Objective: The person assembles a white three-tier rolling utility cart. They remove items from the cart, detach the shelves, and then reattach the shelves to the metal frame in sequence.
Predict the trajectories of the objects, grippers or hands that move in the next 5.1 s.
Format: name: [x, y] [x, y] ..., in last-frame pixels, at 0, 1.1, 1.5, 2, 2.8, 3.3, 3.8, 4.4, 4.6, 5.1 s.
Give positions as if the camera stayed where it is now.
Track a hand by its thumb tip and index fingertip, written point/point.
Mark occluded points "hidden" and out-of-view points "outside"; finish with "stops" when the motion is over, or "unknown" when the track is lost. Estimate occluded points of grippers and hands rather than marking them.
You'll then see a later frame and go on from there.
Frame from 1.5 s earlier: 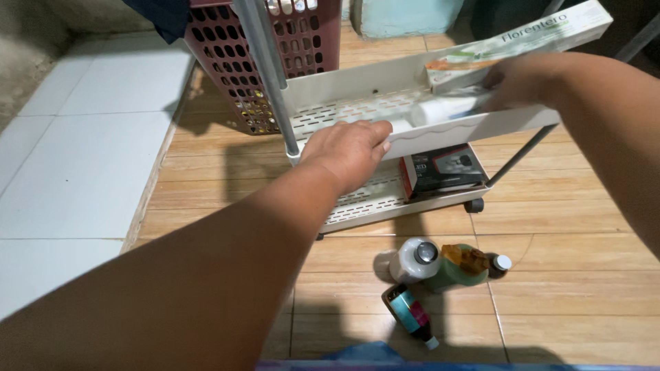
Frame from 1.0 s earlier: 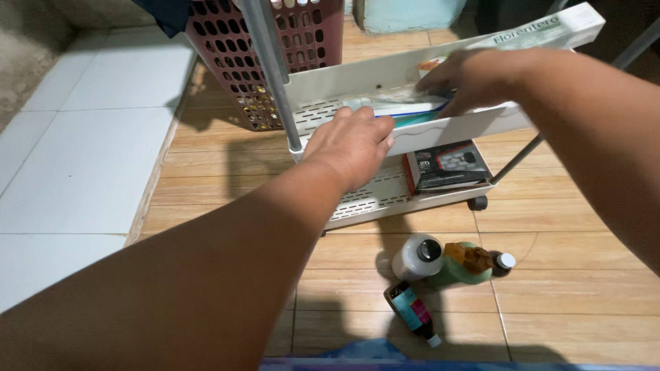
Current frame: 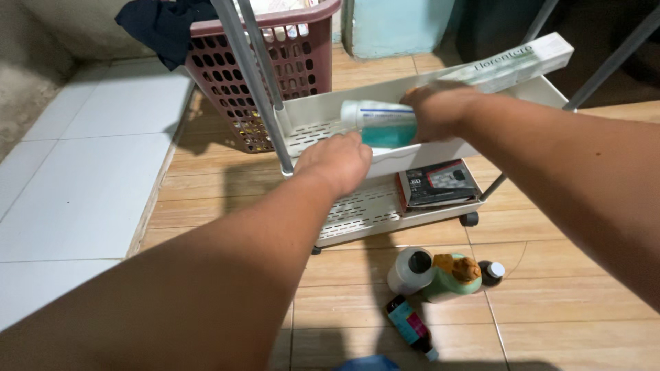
white three-tier rolling cart: [412, 155] [412, 155] [412, 155] [412, 155] [412, 155] [412, 136] [407, 126] stops
white tube and teal tube bunch: [384, 124] [559, 170] [561, 265] [478, 304] stops
long white Florentero box: [495, 70] [495, 70] [495, 70] [495, 70] [495, 70] [481, 76] [487, 130] [536, 265] stops
black and red LED box: [437, 185] [437, 185] [437, 185] [437, 185] [437, 185] [437, 185] [437, 185] [437, 185] [411, 175] [332, 185]
small syringe: hidden hidden [372, 265] [376, 307] [341, 343] stops
left hand: [362, 145]/[354, 148] [386, 89]/[374, 97] [411, 219]/[403, 227] [381, 267]/[379, 269] [363, 148]/[371, 121] [346, 144]/[351, 138] [341, 139]/[348, 133] [342, 154]/[330, 123] [339, 156]/[333, 110] [338, 162]/[333, 119]
right hand: [413, 150]/[407, 118] [554, 156]/[523, 154] [531, 248]/[539, 260] [481, 294]/[479, 305] [498, 97]/[507, 78] [534, 86]/[539, 61] [562, 176]/[546, 127] [455, 200]/[457, 182] [403, 199]/[405, 181] [363, 225]/[356, 210]

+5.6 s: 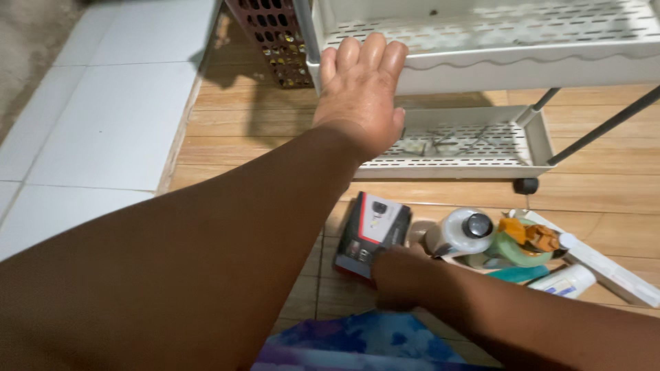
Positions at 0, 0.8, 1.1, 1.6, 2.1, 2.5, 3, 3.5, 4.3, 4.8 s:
white three-tier rolling cart: [469, 72] [469, 72] [489, 67] [489, 48] [486, 78] [490, 74] [467, 56] [485, 68] [434, 125] [420, 166]
black and red LED box: [371, 237] [399, 242] stops
left hand: [398, 114]/[402, 57] [400, 112]/[406, 55] [410, 102]/[410, 57] [389, 90]/[389, 68] [493, 97]/[479, 45] outside outside outside [339, 87]/[369, 109] [373, 143]/[372, 169]
right hand: [389, 299]/[390, 292] [595, 58]/[573, 77] outside/[598, 61] outside [530, 3]/outside [519, 13]/outside outside outside outside [637, 103]/[596, 115]

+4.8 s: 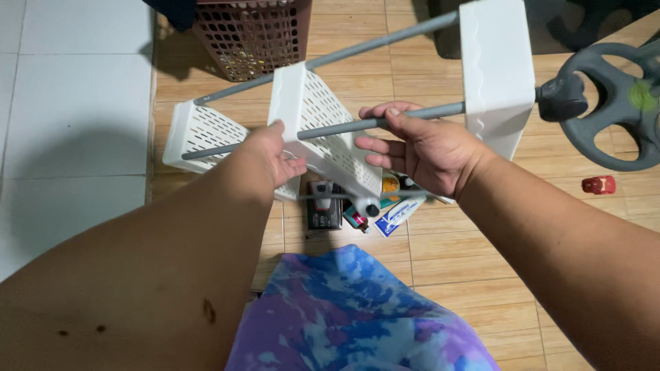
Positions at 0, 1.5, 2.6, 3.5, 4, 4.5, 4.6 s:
white three-tier rolling cart: [325, 134] [403, 64] outside [70, 85] [96, 79] [136, 95] [151, 97]
pink laundry basket with clothes: [253, 36] [253, 36] [253, 36] [253, 36] outside outside outside
left hand: [280, 121]/[285, 140] outside unknown
right hand: [391, 109]/[377, 114] outside unknown

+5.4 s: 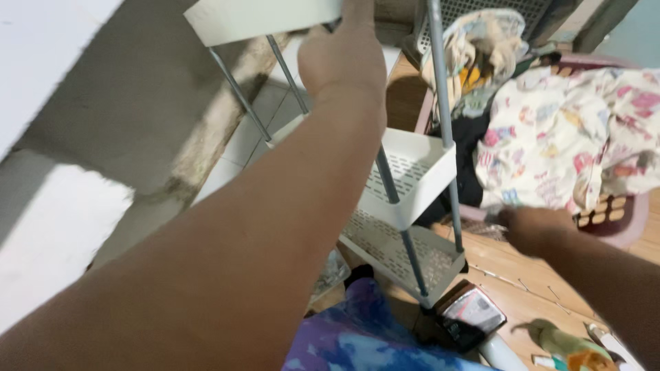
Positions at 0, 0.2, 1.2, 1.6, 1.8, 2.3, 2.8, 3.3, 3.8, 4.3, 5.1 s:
white three-tier rolling cart: [376, 175] [383, 182] outside outside outside [582, 182] outside outside [644, 121] [658, 118] outside
pink laundry basket with clothes: [541, 149] [539, 170] [478, 271] stops
left hand: outside/[352, 25] outside/[354, 6] unknown
right hand: [503, 231]/[503, 229] [512, 271]/[506, 249] outside outside outside outside unknown

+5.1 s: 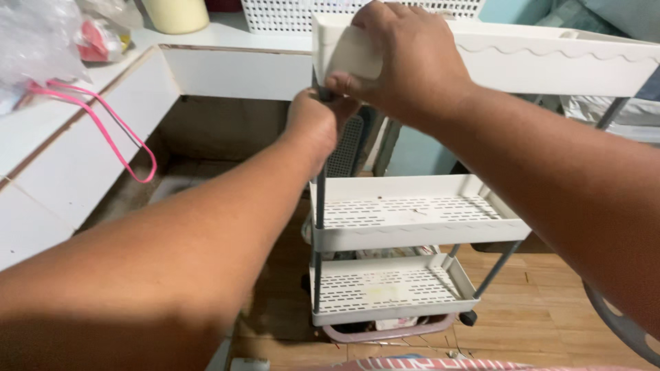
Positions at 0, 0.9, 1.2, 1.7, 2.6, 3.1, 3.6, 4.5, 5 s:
white three-tier rolling cart: [412, 216] [386, 209] [398, 216] [402, 212] [405, 209] [426, 205] [502, 213] [519, 208] [509, 215]
left hand: [358, 96]/[354, 101] [352, 104]/[348, 118] [356, 109]/[346, 120] [353, 108]/[354, 100] [331, 112]/[298, 100] [485, 110]/[485, 65] [645, 99]/[605, 75] [654, 107]/[605, 83] [650, 104]/[606, 81]
right hand: [338, 87]/[366, 31] [304, 47]/[317, 33] [326, 83]/[340, 32] [344, 82]/[334, 24] [558, 113]/[571, 107] [547, 104]/[556, 111] [573, 123]/[577, 125] [566, 121]/[566, 129] [559, 115]/[552, 125]

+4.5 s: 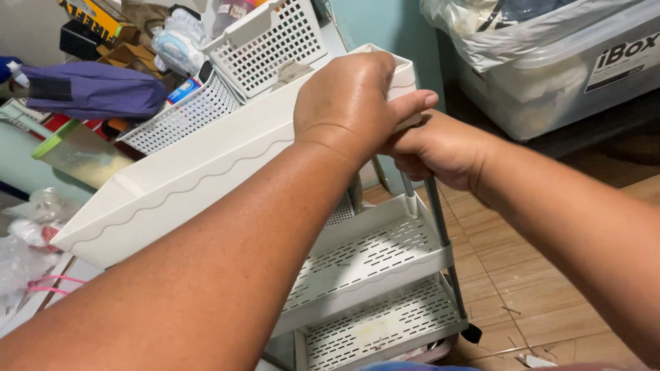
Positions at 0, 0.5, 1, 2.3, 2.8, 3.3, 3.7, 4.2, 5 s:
white three-tier rolling cart: [356, 263] [356, 270] [343, 266] [355, 259] [309, 247] [330, 182] [306, 285] [273, 317] [256, 306]
left hand: [439, 101]/[385, 95] [432, 100]/[380, 96] [374, 122]/[418, 49] [381, 131]/[373, 71] [308, 87]/[278, 39] unknown
right hand: [381, 142]/[389, 148] [382, 133]/[385, 143] [360, 143]/[371, 145] [376, 148]/[377, 149] [324, 101]/[337, 102] [199, 11]/[236, 45] [185, 170]/[218, 186] [124, 172]/[138, 199] [103, 160]/[115, 187]

